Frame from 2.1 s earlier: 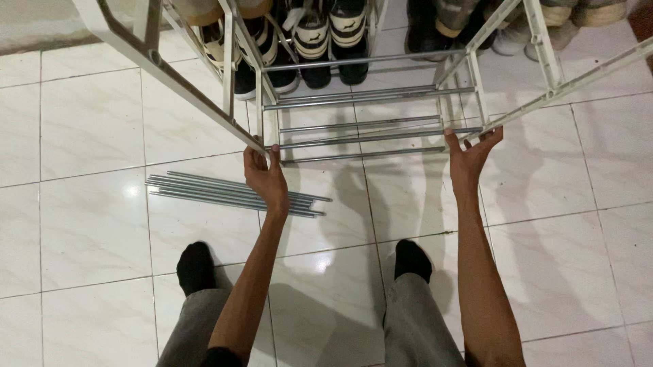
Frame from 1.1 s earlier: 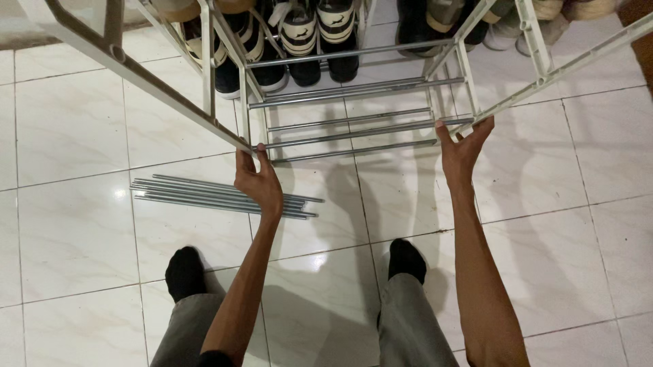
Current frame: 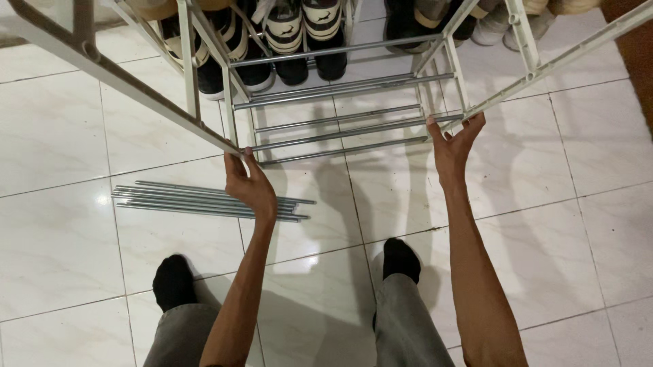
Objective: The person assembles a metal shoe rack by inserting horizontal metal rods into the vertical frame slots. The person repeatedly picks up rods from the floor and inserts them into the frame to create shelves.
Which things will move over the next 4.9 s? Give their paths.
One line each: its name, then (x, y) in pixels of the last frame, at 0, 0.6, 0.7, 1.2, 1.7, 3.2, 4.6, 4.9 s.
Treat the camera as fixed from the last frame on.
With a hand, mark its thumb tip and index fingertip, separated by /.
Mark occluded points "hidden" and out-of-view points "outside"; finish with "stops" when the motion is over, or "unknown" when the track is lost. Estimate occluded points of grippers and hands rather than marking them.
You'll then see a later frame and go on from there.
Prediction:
silver metal rod: (225, 193) (225, 193) (225, 193) (225, 193) (226, 197) (330, 155) (358, 118) (347, 101)
left hand: (245, 149)/(234, 141) (248, 153)/(240, 140) (248, 152)/(242, 140) (261, 167)/(239, 154) (261, 209)/(262, 196) (323, 162)/(324, 154) (351, 122)/(349, 113) (276, 88)/(274, 80)
right hand: (428, 120)/(472, 106) (426, 124)/(470, 103) (425, 126)/(472, 104) (424, 135)/(447, 133) (315, 200)/(318, 193) (389, 143)/(383, 131) (375, 112)/(368, 103) (376, 98)/(365, 86)

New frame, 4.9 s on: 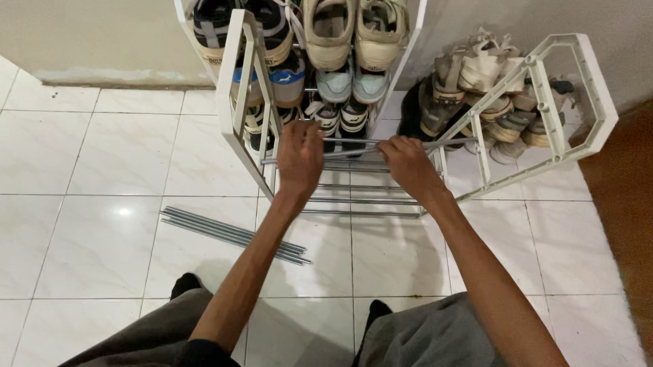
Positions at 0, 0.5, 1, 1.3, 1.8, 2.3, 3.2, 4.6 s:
silver metal rod: (367, 151) (365, 145) (351, 153) (343, 143) (364, 142) (355, 135) (353, 145) (357, 131)
left hand: (321, 136)/(321, 131) (275, 165)/(273, 136) (250, 174)/(239, 140) (263, 150)/(245, 125) (258, 156)/(246, 128) (256, 157)/(244, 125) (257, 157)/(250, 128) (270, 163)/(245, 124)
right hand: (386, 157)/(380, 149) (381, 149)/(375, 144) (365, 159)/(357, 151) (357, 153)/(344, 140) (353, 143)/(360, 139) (342, 137)/(348, 132) (344, 145)/(351, 145) (344, 132)/(344, 124)

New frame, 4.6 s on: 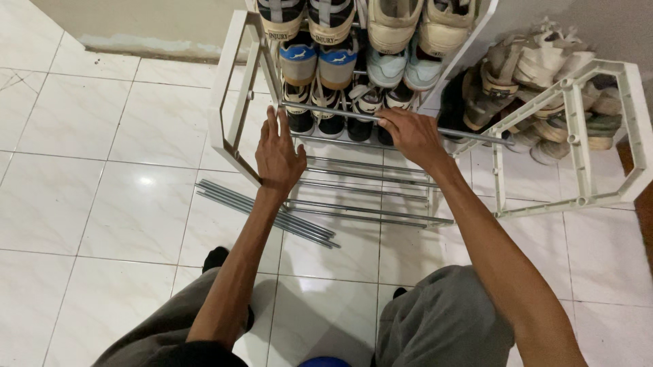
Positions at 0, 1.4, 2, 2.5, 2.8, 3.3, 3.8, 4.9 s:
silver metal rod: (396, 122) (390, 120) (389, 118) (389, 120) (390, 120) (376, 115) (379, 121) (369, 124)
left hand: (300, 149)/(279, 108) (304, 158)/(301, 134) (307, 157)/(301, 129) (308, 159)/(305, 139) (311, 154)/(303, 130) (347, 148)/(349, 122) (452, 139)/(460, 124) (447, 132)/(462, 124)
right hand: (379, 122)/(379, 114) (367, 113)/(369, 119) (357, 114)/(363, 115) (358, 113)/(364, 124) (359, 113)/(366, 123) (436, 126)/(443, 121) (469, 145)/(490, 130) (476, 137)/(480, 135)

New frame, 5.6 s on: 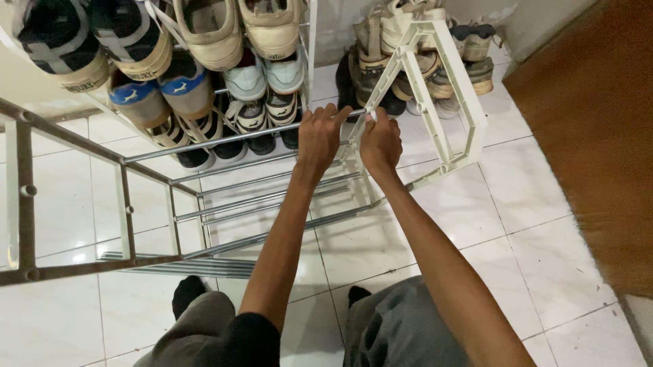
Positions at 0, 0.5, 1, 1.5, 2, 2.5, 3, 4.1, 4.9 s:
silver metal rod: (248, 136) (241, 136) (235, 138) (238, 138) (243, 138) (234, 142) (217, 162) stops
silver metal rod: hidden hidden hidden hidden hidden (166, 267) (166, 267) (159, 235) (200, 265)
left hand: (337, 121)/(348, 107) (336, 121)/(348, 108) (344, 121)/(344, 117) (351, 117)/(344, 123) (356, 117)/(344, 124) (285, 144)/(292, 120) (216, 210)/(221, 185) (202, 259)/(204, 245) (216, 255)/(219, 241)
right hand: (368, 118)/(374, 111) (368, 119)/(373, 111) (364, 123)/(368, 117) (361, 130)/(366, 115) (360, 128)/(368, 115) (379, 113)/(389, 99) (267, 202)/(270, 185) (244, 262)/(241, 250) (287, 244)/(279, 238)

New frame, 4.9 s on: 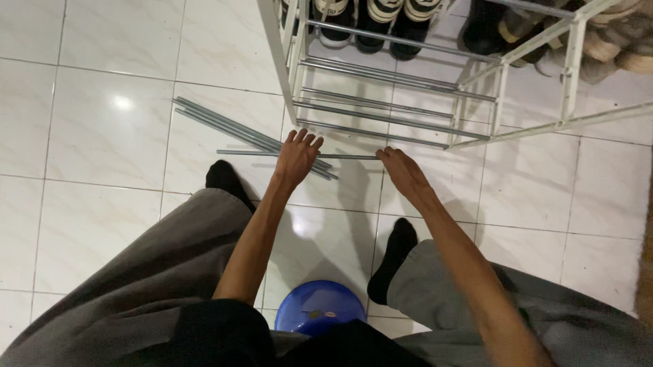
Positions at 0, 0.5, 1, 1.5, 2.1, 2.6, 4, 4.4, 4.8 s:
silver metal rod: (301, 155) (336, 142) (401, 111) (409, 100) (423, 92) (415, 94) (412, 90) (407, 62) (421, 49)
left hand: (314, 151)/(319, 139) (400, 136)/(405, 123) (465, 96)/(476, 82) (479, 94)/(488, 80) (483, 92)/(494, 80) (483, 90)/(490, 77) (473, 86)/(487, 73) (477, 72)/(493, 60) (489, 67)/(492, 60)
right hand: (386, 162)/(377, 155) (458, 135)/(445, 124) (519, 108)/(563, 74) (511, 116)/(543, 84) (513, 140)/(519, 120) (548, 147)/(558, 152) (555, 98)/(562, 60) (548, 100)/(555, 62) (551, 102)/(557, 62)

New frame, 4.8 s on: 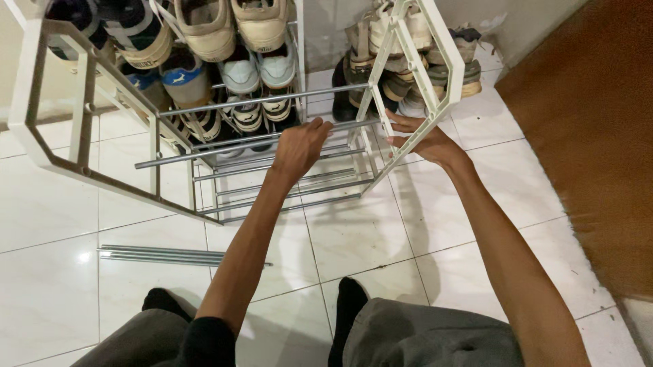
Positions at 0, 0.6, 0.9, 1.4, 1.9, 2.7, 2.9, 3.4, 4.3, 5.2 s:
left hand: (327, 135)/(328, 129) (333, 130)/(330, 131) (335, 129)/(333, 132) (336, 129)/(335, 123) (341, 128)/(339, 127) (348, 130)/(344, 120) (344, 129)/(342, 122) (344, 127)/(340, 126) (348, 125)/(342, 124) (315, 132)/(316, 120)
right hand: (390, 143)/(385, 112) (392, 141)/(386, 113) (393, 140)/(387, 113) (386, 140)/(384, 112) (384, 143)/(384, 113) (385, 139)/(383, 108) (385, 140)/(383, 111) (384, 145)/(380, 114) (383, 139)/(381, 109) (389, 177)/(398, 181)

